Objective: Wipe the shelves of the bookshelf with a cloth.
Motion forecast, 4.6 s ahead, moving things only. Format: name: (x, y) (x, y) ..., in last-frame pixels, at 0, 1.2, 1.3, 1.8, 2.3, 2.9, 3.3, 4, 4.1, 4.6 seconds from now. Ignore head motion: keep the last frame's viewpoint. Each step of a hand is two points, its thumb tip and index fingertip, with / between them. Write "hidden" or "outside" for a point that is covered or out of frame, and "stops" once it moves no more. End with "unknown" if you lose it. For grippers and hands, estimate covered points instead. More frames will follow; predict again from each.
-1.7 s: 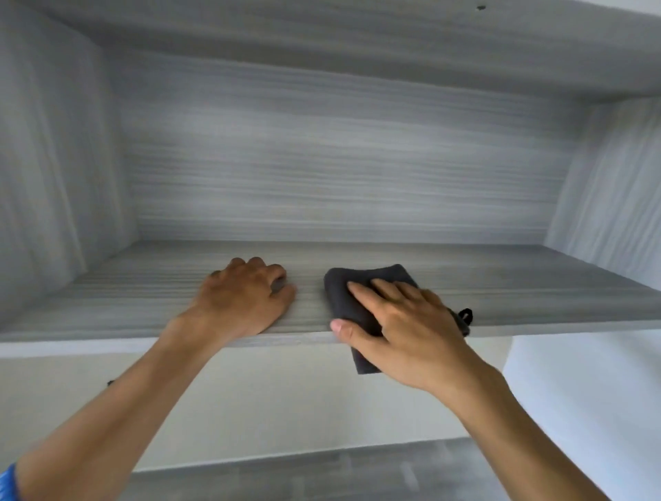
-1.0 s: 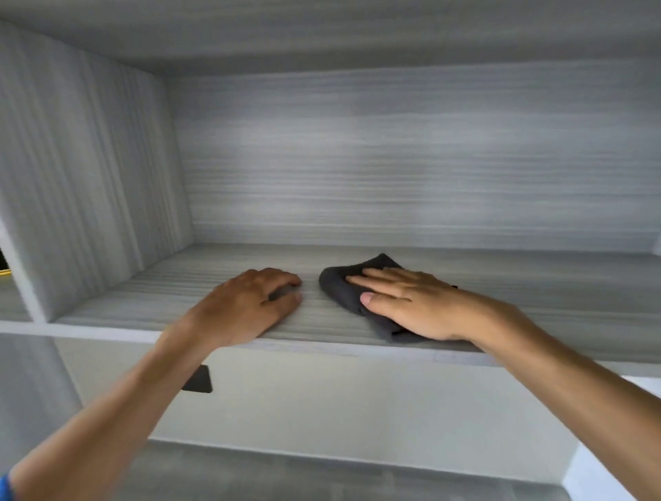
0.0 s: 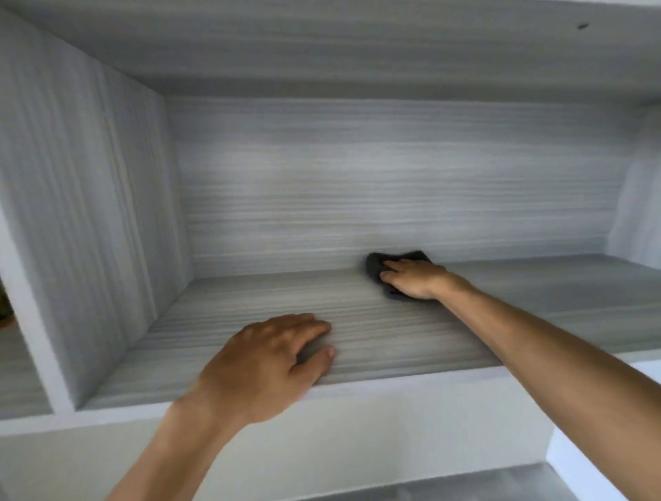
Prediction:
dark gray cleaning cloth: (399, 272) (536, 341) (445, 350) (474, 345) (430, 326) (394, 291) (283, 314) (283, 306) (289, 290) (240, 290)
left hand: (333, 348)/(335, 312) (317, 340)/(316, 341) (315, 340)/(312, 341) (294, 351)/(301, 344) (199, 382)/(209, 380) (198, 381)/(207, 383) (197, 379)/(209, 380) (159, 393)/(162, 332) (140, 391)/(136, 321) (150, 408)/(141, 330)
right hand: (370, 274)/(374, 261) (518, 338)/(517, 351) (428, 345)/(433, 350) (438, 337)/(442, 337) (425, 312)/(417, 307) (369, 294)/(364, 281) (268, 323)/(255, 296) (265, 308)/(253, 298) (270, 292)/(271, 284) (218, 292)/(211, 286)

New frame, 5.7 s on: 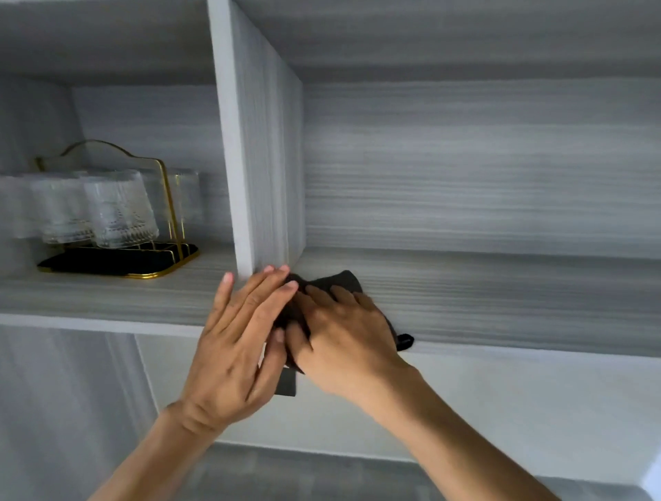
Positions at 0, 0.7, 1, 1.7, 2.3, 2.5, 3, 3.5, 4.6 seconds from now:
dark gray cleaning cloth: (336, 308) (489, 326) (643, 337) outside outside outside (577, 266) (372, 258) outside
left hand: (279, 324)/(291, 279) (404, 343)/(396, 330) (523, 349)/(491, 336) outside outside/(648, 300) outside/(651, 302) (487, 316)/(478, 309) (337, 339)/(339, 335) (660, 405)/(657, 398)
right hand: (290, 319)/(297, 303) (481, 317)/(467, 304) (627, 317)/(601, 315) outside (650, 275)/(624, 269) outside/(659, 263) (560, 264)/(542, 256) (350, 259)/(344, 253) outside

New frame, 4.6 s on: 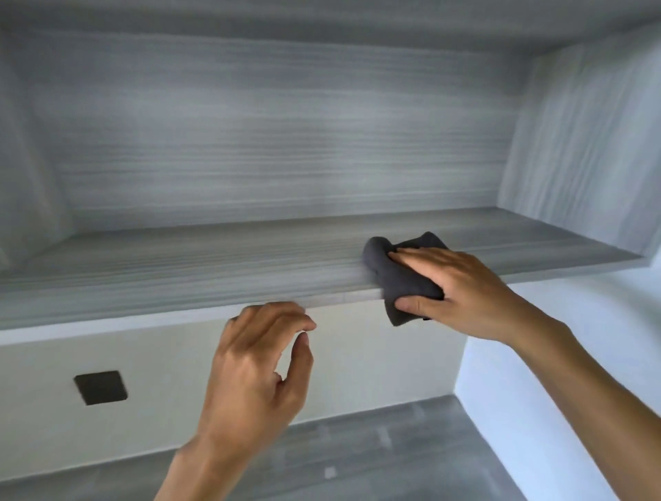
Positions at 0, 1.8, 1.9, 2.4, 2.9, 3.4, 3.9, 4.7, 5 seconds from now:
dark gray cleaning cloth: (406, 274) outside outside outside outside outside outside outside outside
left hand: (301, 336)/(312, 330) outside outside outside outside outside outside outside outside
right hand: (397, 299)/(387, 254) outside outside outside outside outside outside outside outside

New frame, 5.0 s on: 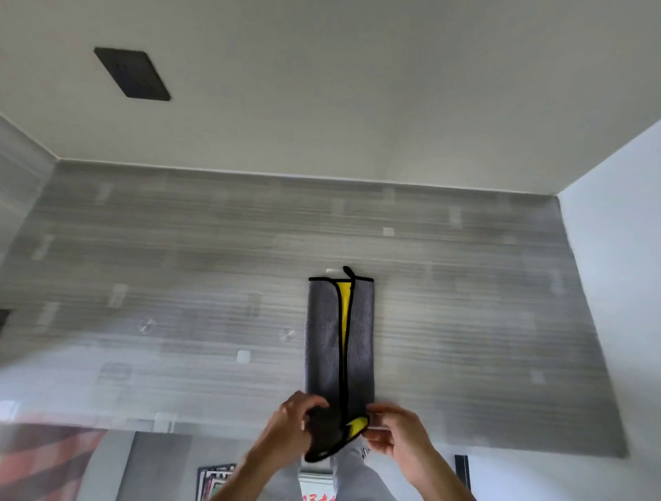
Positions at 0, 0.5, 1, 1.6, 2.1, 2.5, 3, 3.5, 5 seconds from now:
dark gray cleaning cloth: (341, 367) (340, 371) (342, 343) (340, 342) (342, 337) (340, 339) (344, 347) (345, 347) (445, 395)
left hand: (304, 427)/(331, 405) (303, 482)/(321, 445) (316, 384)/(309, 392) (314, 386)/(310, 397) (313, 348)/(310, 345) (297, 412)/(320, 367) (312, 350)/(315, 356) (333, 345)/(328, 336) (446, 401)/(443, 367)
right hand: (376, 427)/(367, 416) (371, 434)/(356, 421) (372, 384)/(377, 392) (366, 379)/(371, 387) (367, 350)/(373, 349) (369, 415)/(362, 387) (375, 361)/(371, 360) (360, 351)/(365, 350) (442, 374)/(413, 368)

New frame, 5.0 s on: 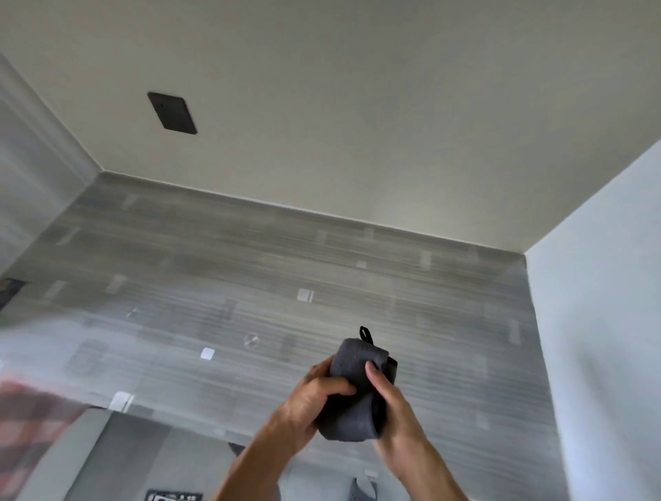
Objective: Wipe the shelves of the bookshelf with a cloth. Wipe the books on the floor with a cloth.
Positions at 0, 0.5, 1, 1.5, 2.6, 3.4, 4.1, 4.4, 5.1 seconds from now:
dark gray cleaning cloth: (357, 390) (373, 398) (372, 444) outside outside outside outside outside outside
left hand: (355, 394)/(364, 369) (365, 436)/(362, 374) outside/(277, 481) outside outside outside unknown
right hand: (352, 366)/(339, 367) (378, 375)/(357, 379) (378, 416)/(361, 410) outside outside outside outside outside outside

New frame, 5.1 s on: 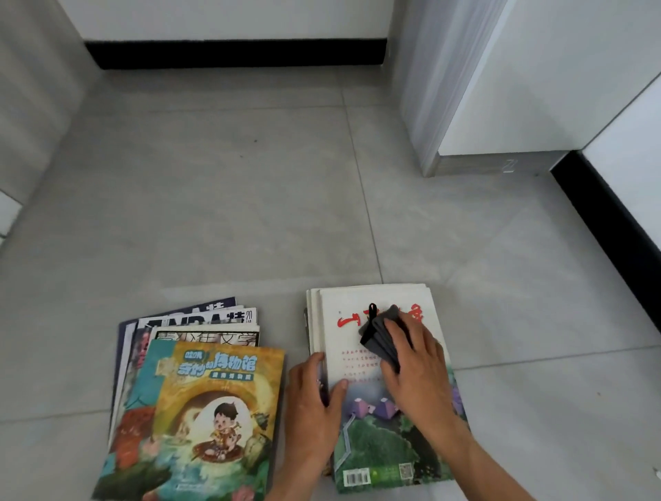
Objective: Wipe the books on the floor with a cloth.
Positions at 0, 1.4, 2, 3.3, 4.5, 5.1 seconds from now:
dark gray cleaning cloth: (386, 337) (331, 324) (339, 332) (346, 338) (341, 460) (381, 413)
left hand: (344, 379)/(324, 351) (340, 382)/(325, 353) (339, 382)/(323, 355) (330, 384)/(324, 360) (332, 355)/(319, 332) (330, 357)/(319, 332)
right hand: (384, 368)/(390, 325) (345, 338)/(331, 307) (352, 357)/(335, 323) (360, 365)/(341, 331) (346, 494)/(326, 456) (384, 443)/(370, 402)

